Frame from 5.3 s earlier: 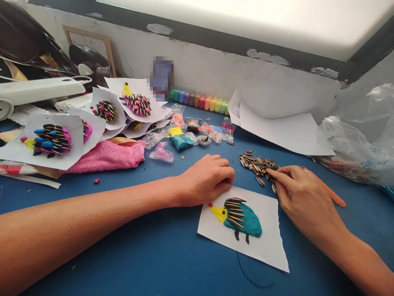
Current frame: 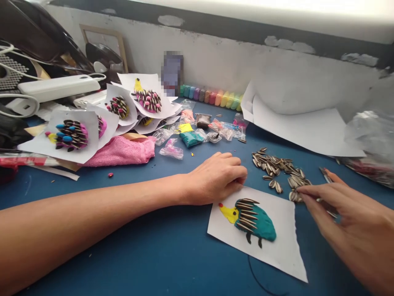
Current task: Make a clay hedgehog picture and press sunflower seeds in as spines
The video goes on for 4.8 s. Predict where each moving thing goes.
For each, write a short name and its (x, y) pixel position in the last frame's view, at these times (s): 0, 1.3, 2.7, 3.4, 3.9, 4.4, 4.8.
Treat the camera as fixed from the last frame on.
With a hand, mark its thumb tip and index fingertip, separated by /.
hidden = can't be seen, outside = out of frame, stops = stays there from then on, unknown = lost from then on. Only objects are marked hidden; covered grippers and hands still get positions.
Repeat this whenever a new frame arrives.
striped sunflower seed: (298, 192) (279, 198) (259, 205) (256, 204) stops
left hand: (238, 183)/(236, 187) (243, 184)/(241, 188) (239, 191)/(249, 200) (239, 191)/(252, 202) (238, 190)/(252, 201) (241, 183)/(239, 183) (241, 183)/(237, 185)
right hand: (308, 199)/(297, 191) (288, 196)/(284, 204) (274, 213)/(266, 206) (268, 209)/(263, 207) (272, 210)/(266, 200) (294, 187)/(285, 185) (284, 180)/(282, 189)

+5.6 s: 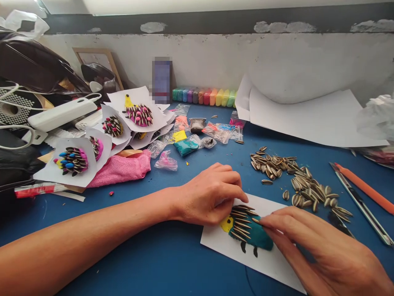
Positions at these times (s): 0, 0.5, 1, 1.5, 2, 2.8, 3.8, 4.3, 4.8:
striped sunflower seed: (257, 221) (250, 218) (248, 217) (251, 220) (251, 220) hidden hidden hidden hidden
striped sunflower seed: (267, 182) (267, 182) (267, 182) (267, 182) (270, 187) (262, 214) (255, 213) (253, 213) (257, 215)
left hand: (229, 198)/(247, 206) (235, 202)/(246, 206) (236, 202)/(246, 208) (233, 199)/(246, 205) (236, 193)/(242, 197) (230, 195)/(251, 206) (227, 195)/(252, 209) (226, 197)/(251, 211) (227, 197)/(251, 207)
right hand: (273, 230)/(260, 222) (267, 228)/(257, 224) (266, 225)/(251, 222) (280, 212)/(276, 211) (273, 185)/(272, 189) (274, 220)/(264, 218) (274, 218)/(259, 218) (267, 219)/(257, 221) (279, 225)/(267, 218)

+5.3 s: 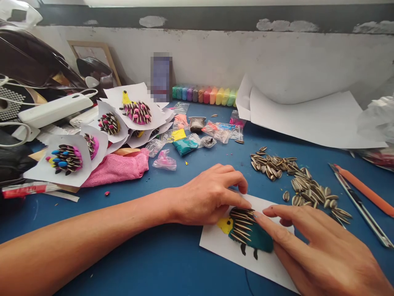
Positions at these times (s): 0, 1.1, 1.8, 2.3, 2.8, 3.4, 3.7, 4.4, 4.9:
striped sunflower seed: (251, 213) (258, 218) (258, 218) (258, 218) (258, 218) hidden hidden hidden hidden
striped sunflower seed: hidden hidden hidden (284, 181) (287, 223) (265, 226) (262, 225) (259, 220) (264, 224)
left hand: (225, 199)/(249, 211) (231, 184)/(245, 186) (231, 186)/(241, 190) (231, 187)/(241, 189) (233, 188)/(242, 189) (228, 197)/(252, 208) (224, 199)/(254, 214) (223, 201)/(257, 217) (224, 201)/(258, 216)
right hand: (280, 229)/(257, 214) (310, 198)/(311, 208) (290, 195)/(288, 200) (278, 178)/(283, 177) (299, 229)/(289, 228) (278, 230)/(271, 231) (278, 229)/(270, 231) (269, 232)/(260, 228) (278, 225)/(271, 224)

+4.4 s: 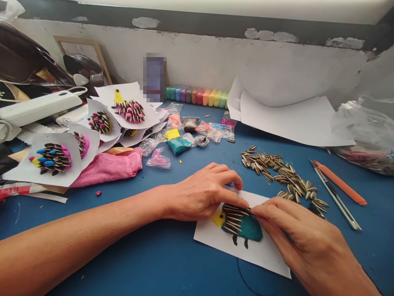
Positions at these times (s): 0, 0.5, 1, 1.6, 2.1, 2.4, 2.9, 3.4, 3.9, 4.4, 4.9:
striped sunflower seed: hidden hidden hidden hidden (266, 175) (272, 175) (274, 194) (272, 215) (255, 222) (250, 218) (247, 217)
left hand: (216, 196)/(247, 209) (217, 196)/(248, 208) (216, 195)/(240, 204) (218, 192)/(239, 197) (230, 192)/(232, 193) (227, 190)/(229, 194) (228, 188)/(230, 194) (227, 186)/(229, 193) (227, 187)/(230, 192) (227, 190)/(236, 195) (229, 194)/(235, 200)
right hand: (258, 221)/(250, 219) (265, 214)/(260, 214) (271, 230)/(248, 209) (282, 213)/(266, 194) (270, 176)/(269, 179) (278, 179)/(274, 178) (280, 205)/(272, 195) (277, 225)/(263, 209) (266, 236)/(258, 228) (261, 227)/(256, 224) (256, 225)/(252, 224)

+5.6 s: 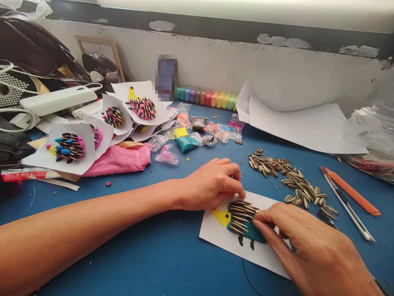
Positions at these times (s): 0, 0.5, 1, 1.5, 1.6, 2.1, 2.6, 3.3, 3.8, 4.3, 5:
striped sunflower seed: hidden hidden hidden (287, 186) (287, 186) (310, 189) (297, 216) (268, 222) (259, 218) (255, 216) (260, 221)
left hand: (235, 193)/(242, 201) (236, 193)/(243, 202) (237, 188)/(243, 189) (235, 188)/(234, 193) (235, 187)/(233, 194) (233, 183)/(243, 185) (238, 252)/(258, 192) (237, 252)/(260, 202) (235, 250)/(264, 211) (234, 250)/(261, 212) (236, 254)/(259, 204)
right hand: (260, 224)/(256, 223) (261, 227)/(251, 213) (296, 188)/(287, 183) (292, 186)/(287, 188) (293, 186)/(288, 186) (313, 191)/(305, 187) (302, 220)/(290, 216) (286, 226)/(271, 223) (277, 228)/(266, 225) (268, 230)/(258, 226) (323, 203)/(306, 199)

